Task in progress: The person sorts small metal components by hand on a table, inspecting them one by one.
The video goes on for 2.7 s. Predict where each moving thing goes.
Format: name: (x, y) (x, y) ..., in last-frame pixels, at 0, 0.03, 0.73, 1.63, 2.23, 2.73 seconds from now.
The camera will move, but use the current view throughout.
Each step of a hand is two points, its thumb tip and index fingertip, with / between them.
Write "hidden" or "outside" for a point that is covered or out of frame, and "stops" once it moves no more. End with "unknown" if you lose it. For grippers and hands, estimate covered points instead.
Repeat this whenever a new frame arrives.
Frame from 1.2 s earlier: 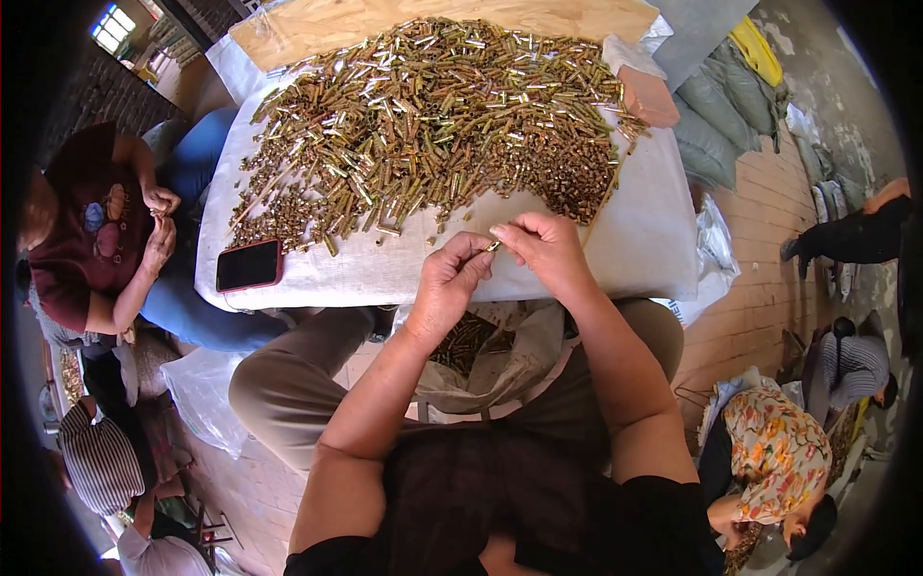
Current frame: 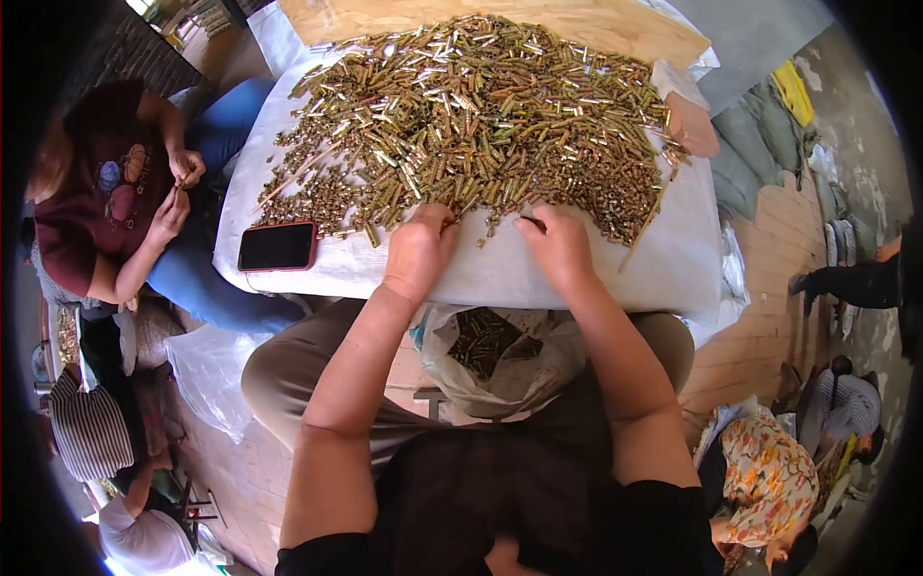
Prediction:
brass-colored metal sleeve: (450, 222) (455, 221) (561, 249) (532, 291) hidden hidden
left hand: (454, 226)/(451, 219) (459, 225)/(455, 217) (551, 256)/(552, 253) (523, 260)/(518, 254) (504, 197)/(504, 187) (503, 227)/(501, 215)
right hand: (523, 225)/(536, 223) (524, 224)/(536, 224) (574, 234)/(571, 251) (550, 224)/(561, 226) (533, 224)/(539, 214) (566, 297)/(572, 287)

